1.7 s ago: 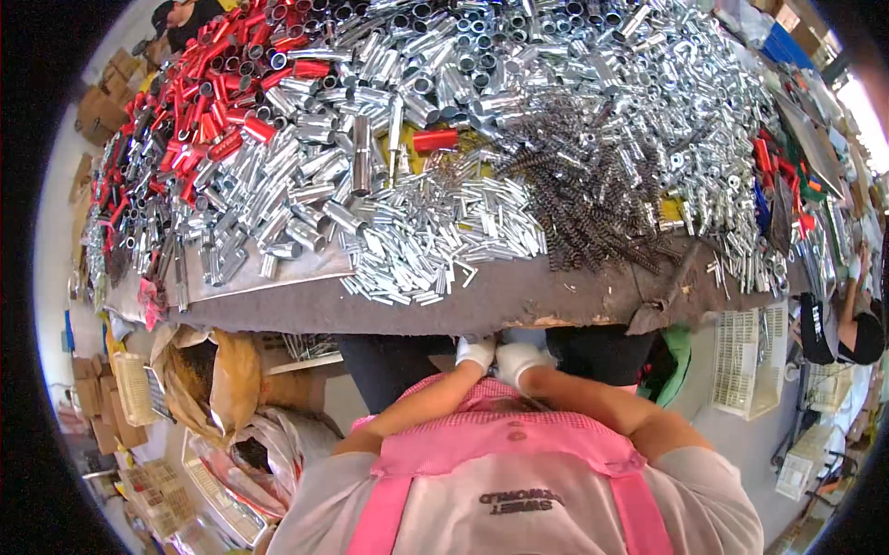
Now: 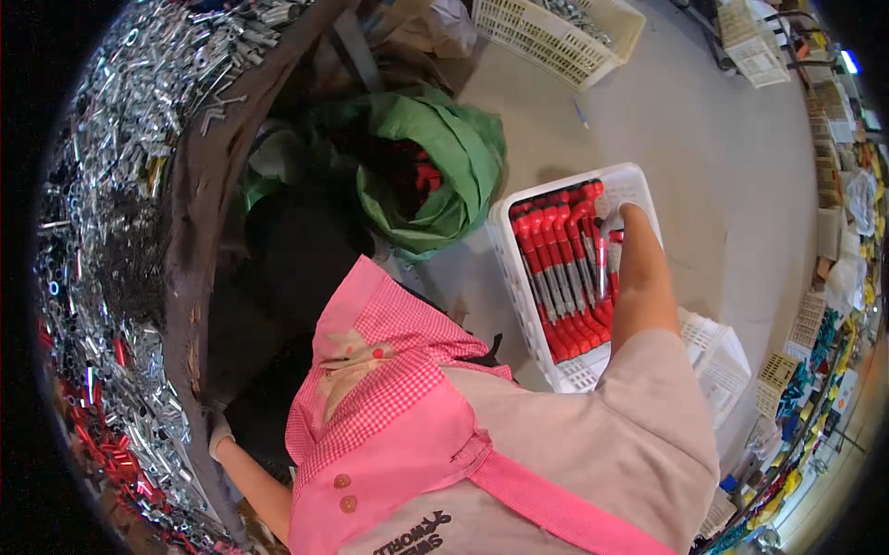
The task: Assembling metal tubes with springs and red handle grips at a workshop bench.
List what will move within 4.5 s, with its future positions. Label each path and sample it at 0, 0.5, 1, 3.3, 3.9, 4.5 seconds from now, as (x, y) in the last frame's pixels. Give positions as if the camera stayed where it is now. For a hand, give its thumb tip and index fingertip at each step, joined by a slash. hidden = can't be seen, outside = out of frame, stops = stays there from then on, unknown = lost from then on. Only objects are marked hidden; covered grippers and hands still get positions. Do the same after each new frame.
slotted metal inner tube: hidden hidden hidden (177, 464) (195, 435) (188, 436)
left hand: (194, 429)/(193, 412) (216, 400)/(199, 396) (243, 381)/(254, 365) (177, 450)/(170, 445) (191, 443)/(185, 423) (188, 449)/(181, 425)
right hand: (604, 219)/(605, 211) (573, 204)/(577, 206) (127, 385)/(129, 374) (170, 458)/(160, 453) (100, 318)/(100, 307) (73, 321)/(72, 302)

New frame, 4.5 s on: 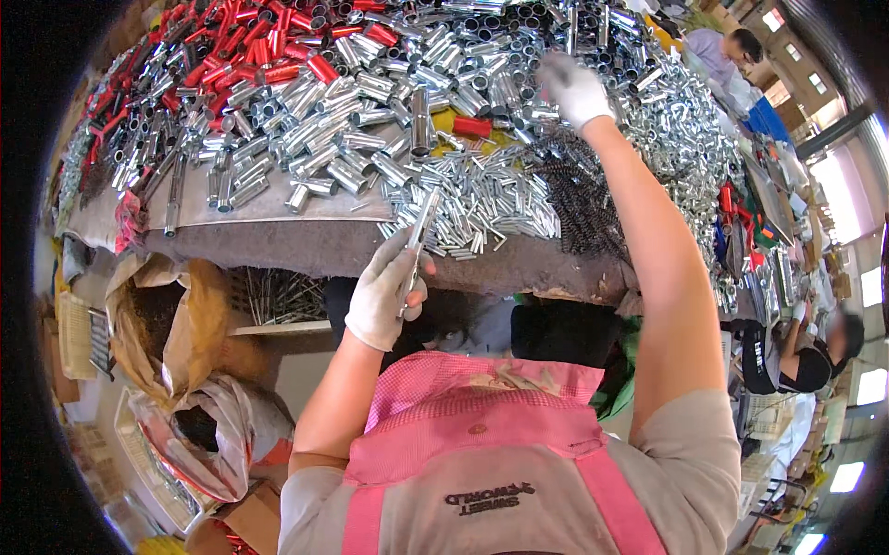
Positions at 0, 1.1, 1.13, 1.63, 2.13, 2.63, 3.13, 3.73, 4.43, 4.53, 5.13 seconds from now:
slotted metal inner tube: (417, 250) (413, 251) (408, 254) (417, 262) (384, 243) (471, 275) (467, 346) (424, 312) (442, 292) (431, 289) hidden
long chrome outer tube: (420, 121) (420, 121) (420, 121) (420, 121) (423, 95) (533, 249) (506, 321) (445, 265) (462, 265) (447, 258) (421, 255)
red metal sleeve: (472, 126) (472, 126) (472, 126) (472, 126) (472, 126) (472, 126) (472, 126) (472, 126) (472, 126) (472, 126) (508, 161)
left hand: (407, 252)/(416, 230) (402, 253)/(415, 236) (398, 251)/(411, 237) (420, 251)/(428, 238) (372, 256)/(381, 247) (457, 279)/(464, 280) (481, 319)/(496, 312) (418, 282)/(433, 283) (444, 296)/(442, 263) (436, 297)/(435, 258) (420, 278)/(421, 266)
right hand: (539, 72)/(540, 65) (514, 128)/(516, 116) (517, 123)/(519, 109) (463, 238)/(441, 226) (445, 101)/(432, 90) (562, 235)/(552, 230) (502, 264)/(489, 285) (504, 248)/(499, 237) (459, 277)/(463, 269) (453, 253)/(447, 258) (518, 165)/(507, 140)

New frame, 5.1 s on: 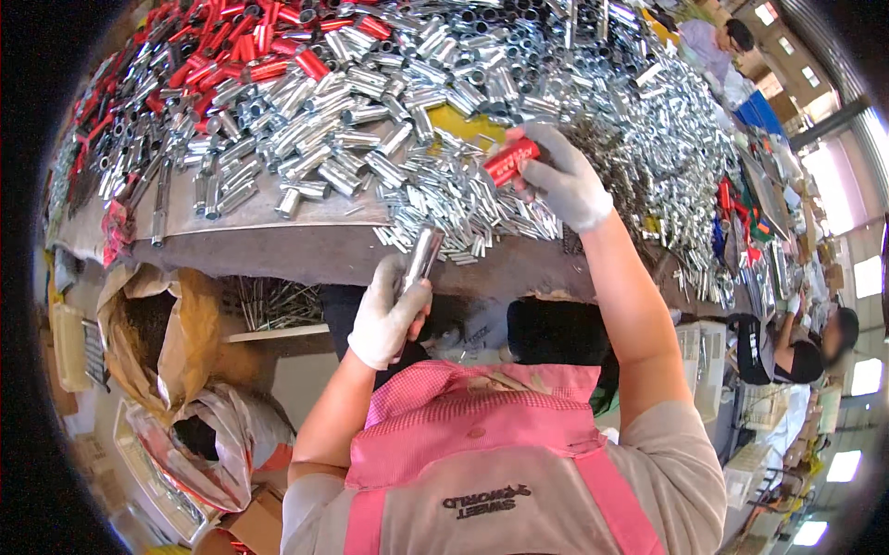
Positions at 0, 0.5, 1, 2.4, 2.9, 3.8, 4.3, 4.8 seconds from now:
long chrome outer tube: (421, 261) (493, 289) (455, 318) (518, 297) (493, 301) (521, 301) (537, 355) hidden
red metal sleeve: (511, 161) (529, 243) (481, 306) (493, 229) (493, 234) (490, 241) (535, 296) (462, 333)
red and black pistol grip: hidden hidden hidden hidden hidden (681, 324) (624, 316) (543, 352)
red and black pistol grip: hidden hidden hidden hidden hidden (677, 350) (665, 224) (663, 228)
left hand: (420, 284)/(419, 271) (486, 316)/(478, 295) (480, 339)/(462, 294) (519, 255)/(506, 237) (509, 258)/(471, 227) (520, 259)/(505, 248) (563, 328)/(555, 292) (482, 369)/(472, 347)
right hand: (522, 165)/(510, 139) (561, 236)/(542, 204) (487, 317)/(478, 292) (582, 379)/(582, 375) (569, 353)/(580, 351) (668, 337)/(693, 320) (670, 270)/(673, 257) (539, 376)/(540, 341)

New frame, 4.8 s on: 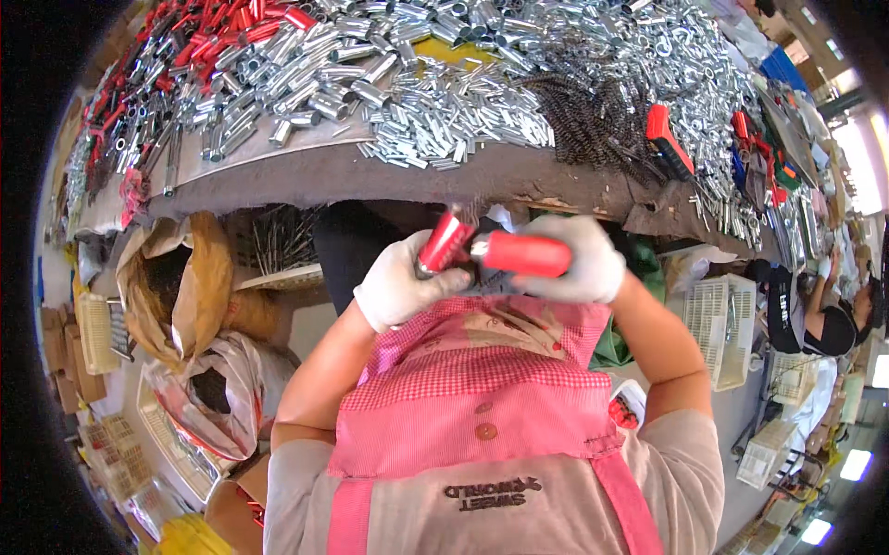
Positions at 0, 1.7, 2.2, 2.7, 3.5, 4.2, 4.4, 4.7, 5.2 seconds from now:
long chrome outer tube: hidden (319, 129) (348, 111) (310, 124) (363, 142) (498, 197) (520, 196) (467, 151) (461, 169)
red metal sleeve: (444, 241) (441, 209) (458, 196) (435, 202) (384, 231) (435, 214) (450, 209) (471, 202) (472, 206)
red and black pistol grip: (528, 255) (506, 261) (519, 244) (503, 260) (394, 270) (383, 207) (408, 199) (475, 226) (474, 222)
left hand: (462, 276)/(455, 256) (341, 119)/(371, 106) (371, 97)/(399, 92) (325, 124)/(356, 117) (355, 166)/(373, 141) (477, 216)/(486, 196) (489, 217)/(501, 201) (467, 176)/(479, 168) (464, 174)/(474, 175)
right hand: (524, 283)/(524, 244) (487, 268)/(480, 240) (510, 253)/(482, 237) (509, 221)/(445, 233) (441, 69)/(440, 60) (546, 174)/(530, 150) (578, 148)/(560, 119) (663, 60)/(671, 34) (665, 44)/(657, 32)

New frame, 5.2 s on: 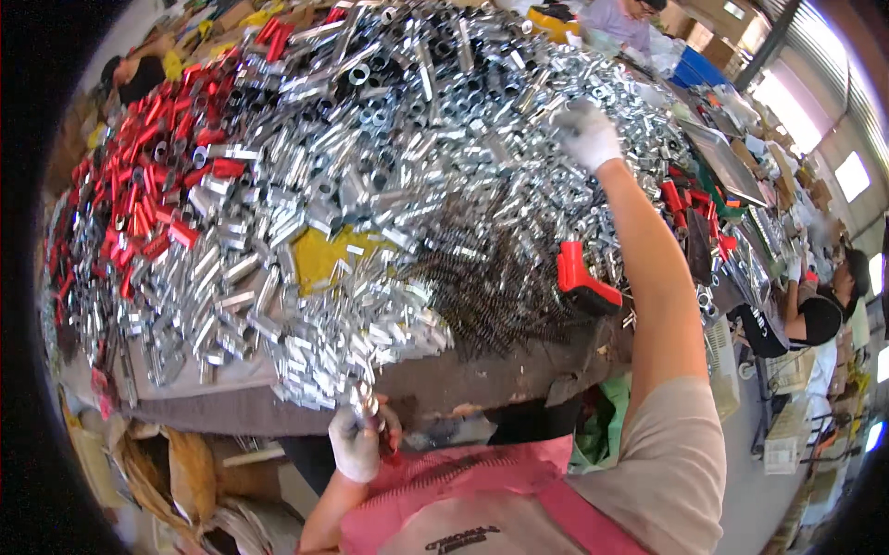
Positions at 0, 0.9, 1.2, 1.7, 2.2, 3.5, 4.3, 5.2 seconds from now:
long chrome outer tube: (365, 407) (357, 435) (383, 447) (408, 467) (431, 476) (448, 478) (430, 481) hidden
red metal sleeve: (385, 441) (377, 498) (388, 506) hidden hidden hidden hidden (457, 447)
red and black pistol grip: (390, 456) (383, 519) (387, 525) hidden hidden (334, 498) hidden (462, 465)
stepped metal nozzle: hidden (346, 396) (380, 407) (420, 432) (458, 445) (494, 466) (459, 444) hidden
short chrome end cap: hidden (477, 298) (452, 446) (472, 423) (466, 472) (473, 474) (448, 457) hidden
left hand: (366, 421)/(382, 400) (355, 460)/(372, 430) (380, 472)/(396, 443) (399, 488)/(414, 467) (415, 494)/(430, 480) (434, 497)/(440, 472) (420, 491)/(436, 484) (444, 427)/(447, 429)
right hand: (569, 136)/(557, 124) (468, 290)/(454, 274) (449, 428)/(415, 423) (471, 446)/(449, 401) (471, 474)/(468, 464) (500, 471)/(469, 419) (475, 504)/(448, 404) (471, 476)/(469, 455)

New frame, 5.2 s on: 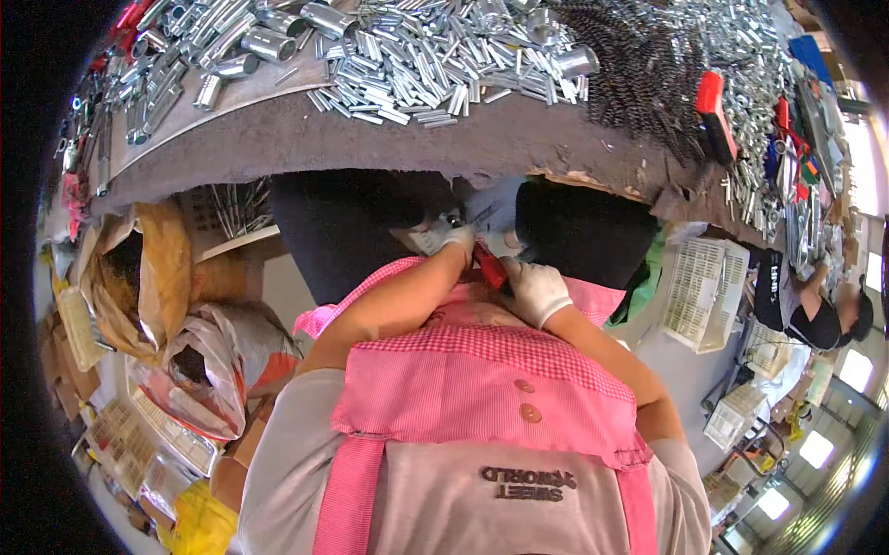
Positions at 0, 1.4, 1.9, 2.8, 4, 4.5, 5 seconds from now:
red metal sleeve: (482, 258) hidden hidden hidden (477, 235) (508, 205) (544, 213)
red and black pistol grip: (496, 275) hidden hidden hidden (534, 246) (595, 221) (662, 195)
left hand: (467, 235)/(468, 239) (467, 212)/(463, 208) (459, 210)/(456, 201) (461, 214)/(458, 205) (482, 257)/(478, 220) (536, 222)/(528, 188) (529, 231)/(523, 194)
right hand: (502, 292)/(507, 265) (481, 236)/(482, 233) (478, 239)/(485, 225) (471, 245)/(481, 237) (541, 285)/(540, 245) (711, 339)/(709, 304) (796, 108)/(707, 33)

